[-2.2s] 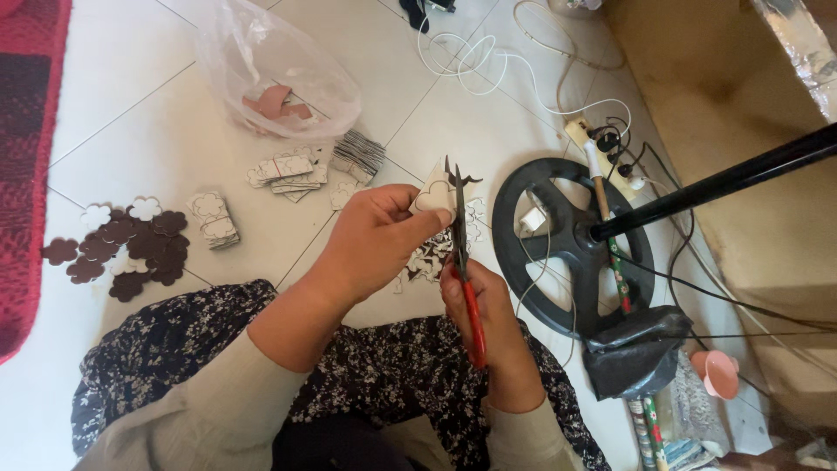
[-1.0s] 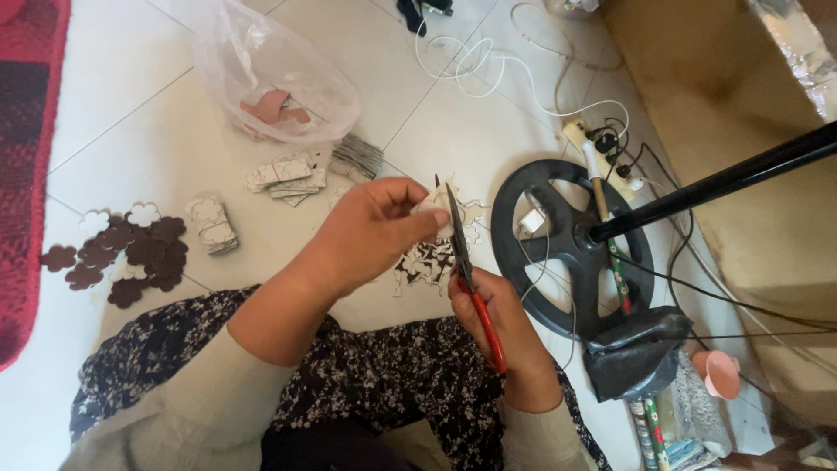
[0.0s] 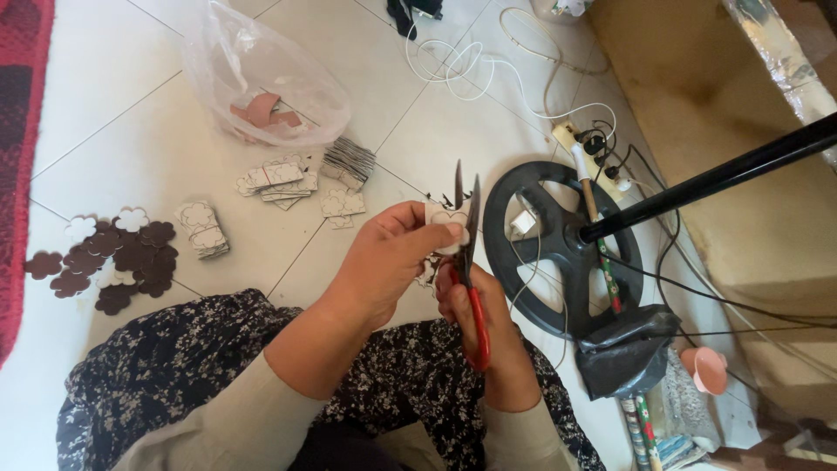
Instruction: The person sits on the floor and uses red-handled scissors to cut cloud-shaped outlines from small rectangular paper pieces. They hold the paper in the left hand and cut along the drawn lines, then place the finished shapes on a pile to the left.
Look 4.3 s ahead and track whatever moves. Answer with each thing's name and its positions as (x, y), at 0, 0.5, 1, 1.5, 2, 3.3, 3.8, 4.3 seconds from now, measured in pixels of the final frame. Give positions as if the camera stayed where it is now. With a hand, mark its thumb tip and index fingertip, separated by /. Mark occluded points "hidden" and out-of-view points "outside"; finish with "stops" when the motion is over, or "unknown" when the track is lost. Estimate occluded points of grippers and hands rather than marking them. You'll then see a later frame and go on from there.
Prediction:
white paper piece with cloud outline: (447, 226) (458, 230) (458, 233) (443, 232) (435, 231) (430, 221) stops
left hand: (453, 229)/(446, 226) (466, 228)/(455, 236) (465, 230)/(456, 232) (448, 230)/(446, 229) (440, 232)/(441, 232) (441, 232)/(445, 228) (431, 235)/(435, 228) (430, 236)/(435, 233)
right hand: (458, 284)/(440, 287) (459, 274)/(441, 276) (459, 276)/(447, 282) (450, 286)/(447, 292) (446, 292)/(450, 299) (439, 288)/(433, 296) stops

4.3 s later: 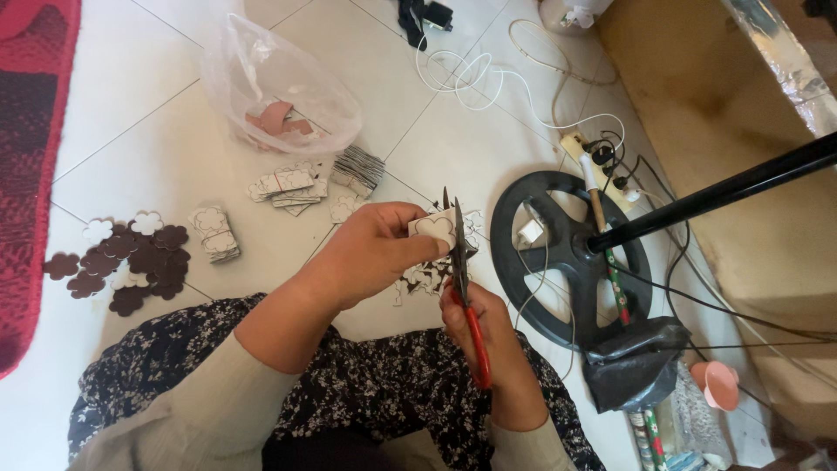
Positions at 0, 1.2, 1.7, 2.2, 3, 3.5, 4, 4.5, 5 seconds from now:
red-handled scissors: (462, 285) (470, 283) (469, 286) (468, 287) (475, 281) (476, 280) (479, 278) (480, 275) (480, 283)
white paper piece with cloud outline: (433, 230) (452, 224) (442, 227) (442, 227) (454, 239) (464, 243) (470, 245) (475, 242) (462, 250)
left hand: (439, 247)/(444, 243) (457, 234)/(458, 241) (444, 242)/(441, 245) (449, 233)/(447, 229) (455, 244)/(452, 238) (468, 249)/(459, 242) (477, 247)/(467, 249) (476, 249)/(469, 252) (462, 250)/(458, 244)
right hand: (446, 303)/(443, 313) (458, 301)/(442, 298) (450, 308)/(452, 306) (452, 311)/(455, 317) (471, 308)/(443, 297) (467, 301)/(442, 284) (466, 294)/(448, 291) (467, 292)/(450, 295) (461, 300)/(459, 305)

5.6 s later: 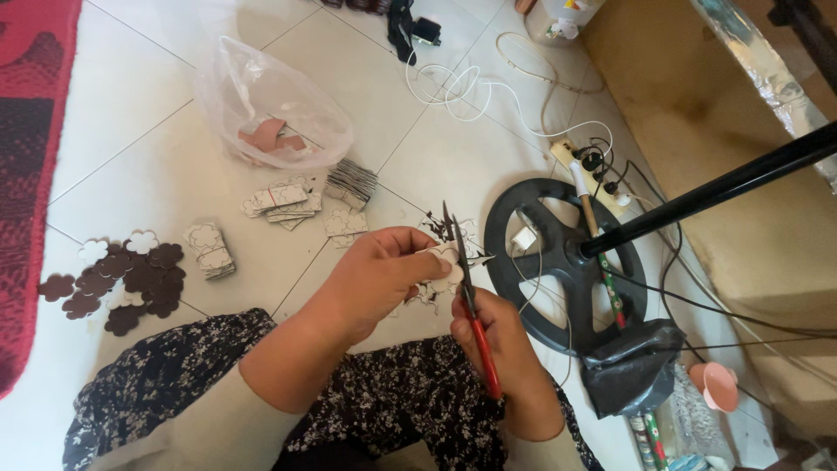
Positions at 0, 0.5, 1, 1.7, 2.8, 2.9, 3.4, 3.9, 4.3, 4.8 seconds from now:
red-handled scissors: (469, 298) (465, 301) (462, 294) (459, 287) (456, 286) (457, 286) (460, 281) (460, 282) stops
white paper piece with cloud outline: (443, 266) (434, 266) (436, 242) (433, 233) (441, 218) (443, 220) (451, 220) (444, 218) (440, 218) (437, 230)
left hand: (442, 263)/(440, 259) (435, 264)/(432, 260) (446, 250)/(455, 243) (441, 244)/(446, 245) (445, 236)/(449, 242) (448, 239)/(451, 245) (456, 233)/(459, 251) (448, 235)/(452, 239) (441, 235)/(442, 244) (440, 246)/(440, 254)
right hand: (452, 321)/(459, 322) (450, 323)/(457, 330) (441, 310)/(438, 315) (442, 303)/(438, 313) (443, 302)/(427, 297) (445, 301)/(428, 296) (447, 292)/(428, 289) (445, 293)/(433, 304) (443, 297)/(433, 306) (443, 305)/(436, 313)

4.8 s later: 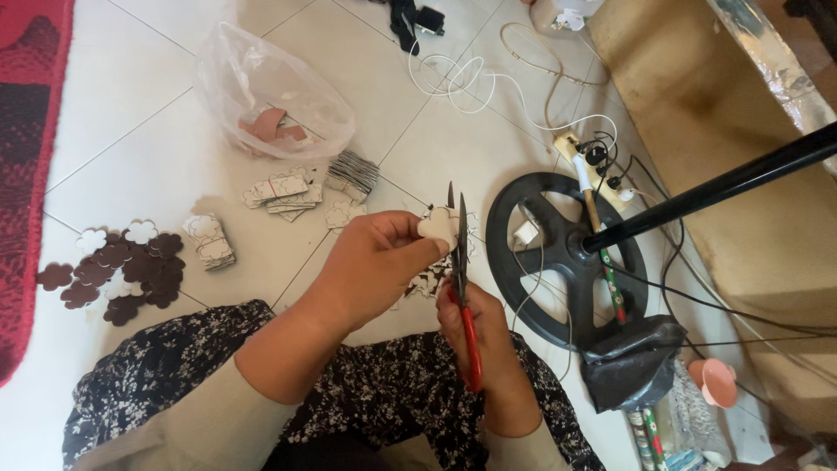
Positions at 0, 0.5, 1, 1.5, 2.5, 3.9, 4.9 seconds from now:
white paper piece with cloud outline: (439, 226) (432, 238) (429, 243) (438, 249) (438, 249) (447, 268) (450, 265)
left hand: (442, 243)/(443, 251) (431, 254)/(435, 254) (429, 259)/(432, 261) (441, 250)/(438, 252) (443, 251)/(441, 250) (442, 271)/(441, 263) (450, 269)/(447, 260)
right hand: (445, 303)/(437, 310) (444, 318)/(450, 325) (444, 322)/(448, 328) (459, 323)/(451, 331) (457, 321)/(453, 329) (459, 328)/(432, 306) (451, 310)/(442, 308)

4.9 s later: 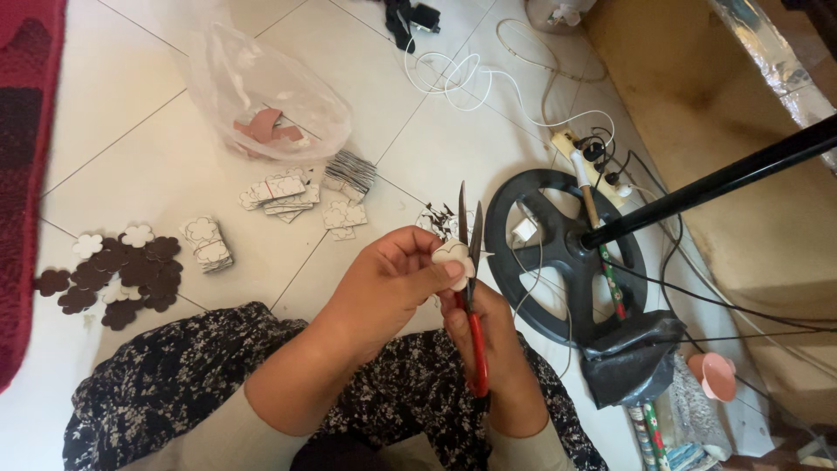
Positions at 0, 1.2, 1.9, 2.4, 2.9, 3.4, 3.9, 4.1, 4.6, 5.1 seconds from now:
white paper piece with cloud outline: (452, 263) (445, 263) (439, 238) (443, 218) (454, 224) (466, 233) (465, 232) (462, 233) (458, 233) (455, 244)
left hand: (453, 267)/(449, 258) (448, 259)/(451, 262) (450, 238)/(450, 235) (443, 232)/(438, 221) (460, 229)/(449, 235) (465, 239)/(454, 255) (463, 240)/(458, 254) (464, 239)/(453, 248) (459, 241)/(447, 245) (461, 249)/(448, 256)
right hand: (454, 309)/(444, 306) (451, 315)/(452, 319) (444, 300)/(439, 304) (449, 297)/(436, 288) (457, 299)/(436, 279) (466, 303)/(437, 291) (469, 297)/(443, 282) (465, 298)/(447, 292) (460, 299)/(451, 305) (463, 318)/(461, 318)

